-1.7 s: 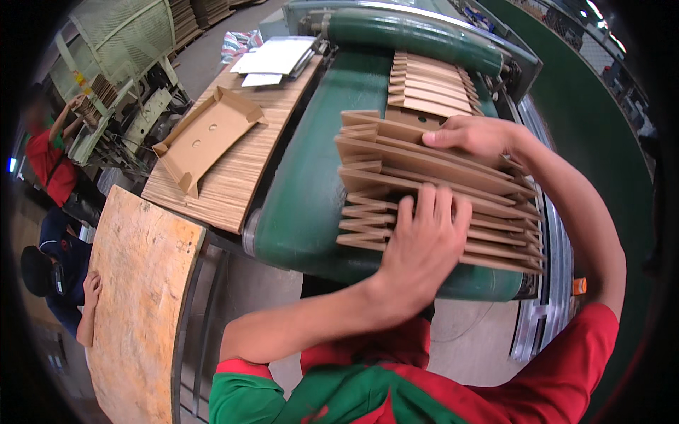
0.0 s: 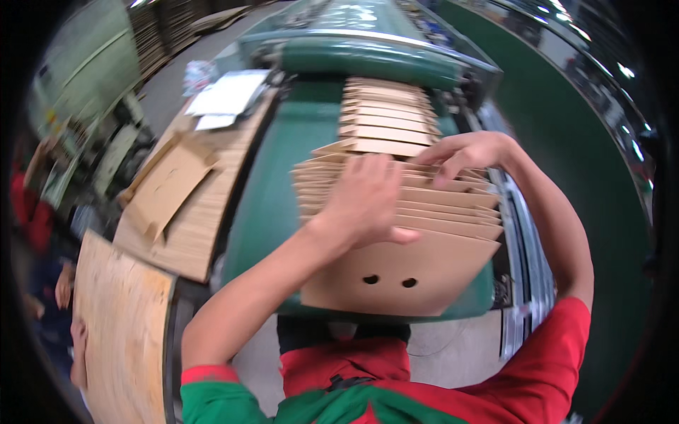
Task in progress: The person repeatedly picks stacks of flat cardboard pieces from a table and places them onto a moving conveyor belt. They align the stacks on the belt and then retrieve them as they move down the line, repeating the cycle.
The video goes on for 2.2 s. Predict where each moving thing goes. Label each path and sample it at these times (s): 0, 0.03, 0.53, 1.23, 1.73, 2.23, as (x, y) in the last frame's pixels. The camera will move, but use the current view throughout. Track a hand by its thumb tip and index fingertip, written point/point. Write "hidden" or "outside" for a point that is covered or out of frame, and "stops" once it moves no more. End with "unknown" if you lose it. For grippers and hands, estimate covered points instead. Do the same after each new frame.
stack of folded brown cardboard pieces: (397, 226) (397, 227) (399, 247) (378, 221) (350, 261) (117, 340)
left hand: (414, 237)/(394, 167) (409, 235)/(392, 168) (368, 263)/(373, 193) (282, 210)/(275, 129) (258, 272)/(232, 197) (170, 404)/(96, 381)
right hand: (429, 188)/(409, 180) (434, 205)/(403, 179) (419, 255)/(414, 208) (376, 236)/(379, 204) (382, 279)/(379, 226) (184, 292)/(128, 289)

